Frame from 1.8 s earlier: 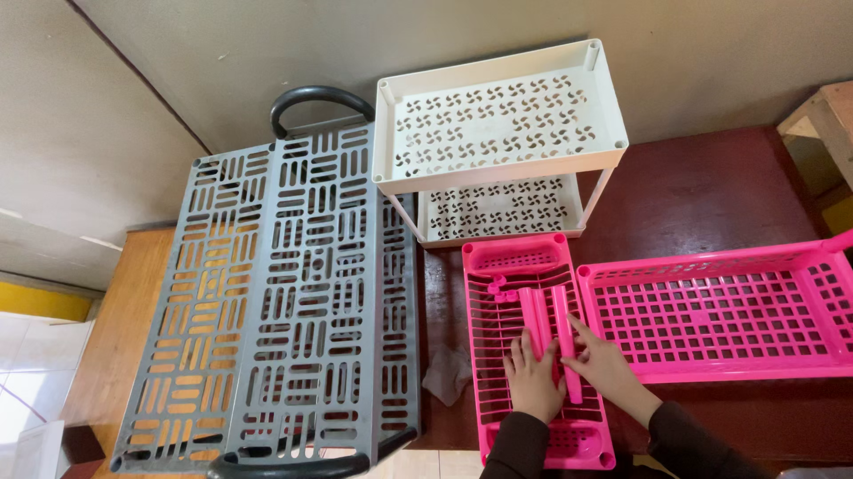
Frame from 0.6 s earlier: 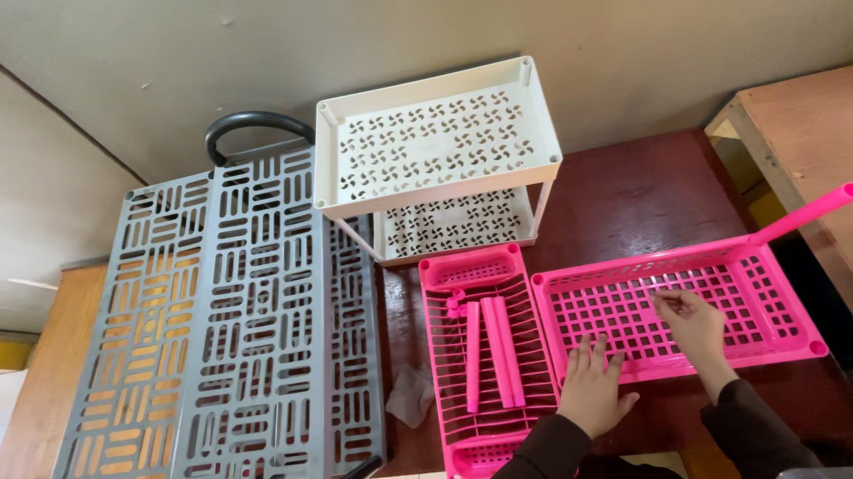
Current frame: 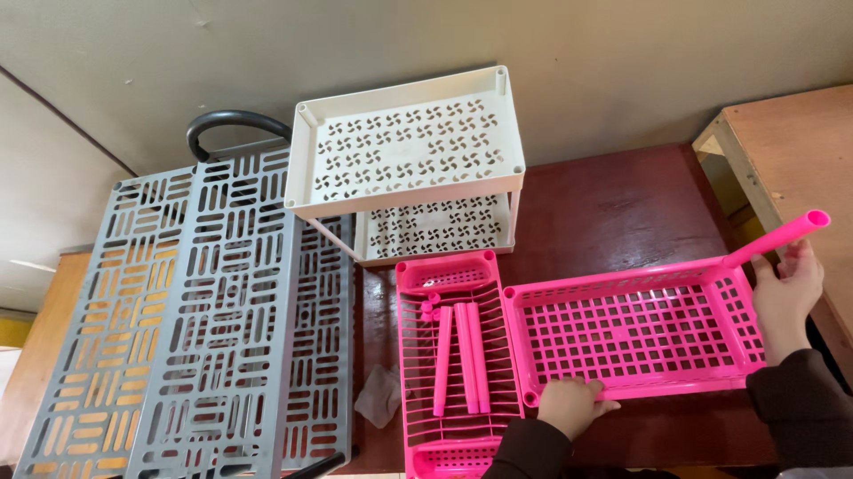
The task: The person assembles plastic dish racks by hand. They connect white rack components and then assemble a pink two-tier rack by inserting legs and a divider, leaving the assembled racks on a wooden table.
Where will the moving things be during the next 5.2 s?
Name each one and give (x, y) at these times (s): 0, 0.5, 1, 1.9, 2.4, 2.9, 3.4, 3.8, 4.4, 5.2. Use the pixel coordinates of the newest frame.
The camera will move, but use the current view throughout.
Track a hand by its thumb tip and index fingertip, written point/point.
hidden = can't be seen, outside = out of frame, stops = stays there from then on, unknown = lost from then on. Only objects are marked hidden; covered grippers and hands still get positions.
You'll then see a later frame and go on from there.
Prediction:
right hand: (758, 258)/(786, 247) (763, 253)/(772, 238) (754, 251)/(787, 256) (754, 249)/(764, 240) (750, 247)/(759, 238) (748, 248)/(760, 246) (748, 248)/(760, 247) (745, 247)/(753, 239) (751, 250)/(767, 249) (752, 253)/(769, 255)

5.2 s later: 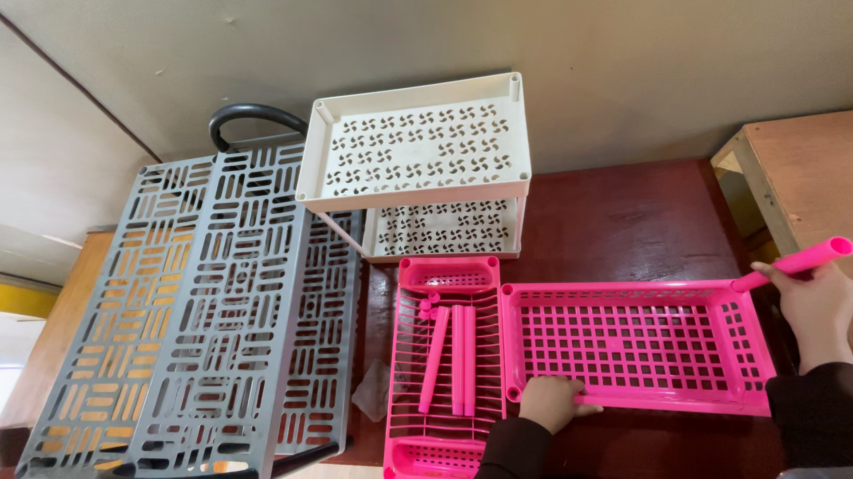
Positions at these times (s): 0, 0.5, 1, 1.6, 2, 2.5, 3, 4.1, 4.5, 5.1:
pink slatted dish rack tray: (446, 365) (446, 365) (446, 365) (446, 365) (446, 365) (446, 365) (446, 365) (439, 359) (488, 353) (622, 344)
pink lattice basket tray: (629, 345) (629, 342) (629, 342) (580, 344) stops
pink leg tube: (792, 263) (797, 264) (680, 299) (517, 343) (505, 347) (489, 348) (497, 350) (646, 364) stops
left hand: (600, 414)/(574, 398) (600, 412)/(575, 393) (603, 396)/(585, 372) (418, 385)/(398, 364) (397, 404)/(388, 378) (423, 408)/(410, 392) (422, 409)/(413, 402) (367, 379)/(365, 345) (395, 363)/(394, 330) (450, 352)/(447, 331)
right hand: (764, 271)/(782, 275) (768, 263)/(779, 259) (668, 287)/(679, 277) (486, 339)/(504, 295) (469, 348)/(476, 312) (455, 352)/(463, 325) (445, 361)/(447, 338) (498, 321)/(503, 307) (560, 332)/(567, 310) (679, 374)/(692, 357)

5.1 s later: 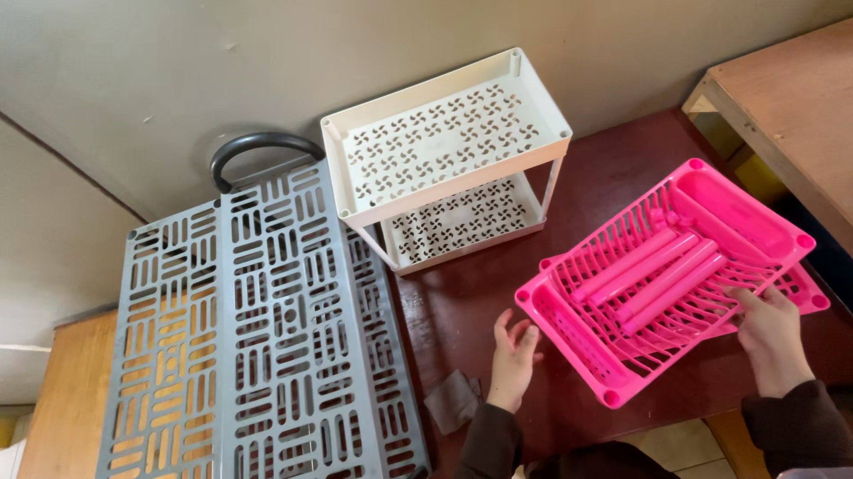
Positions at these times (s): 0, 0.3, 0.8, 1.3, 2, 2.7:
pink slatted dish rack tray: (666, 279) (695, 263) (698, 268) (692, 270) stops
pink lattice basket tray: (797, 290) (797, 290) (797, 290) (797, 290) outside outside
left hand: (530, 330)/(511, 314) (590, 327)/(566, 294) (597, 324)/(567, 294) (593, 321)/(568, 294) (597, 324)/(574, 296) (596, 328)/(563, 285)
right hand: (732, 288)/(736, 271) (746, 290)/(759, 275) (749, 301)/(761, 282) (766, 292)/(769, 296) (818, 267)/(819, 247) (802, 274)/(808, 236)

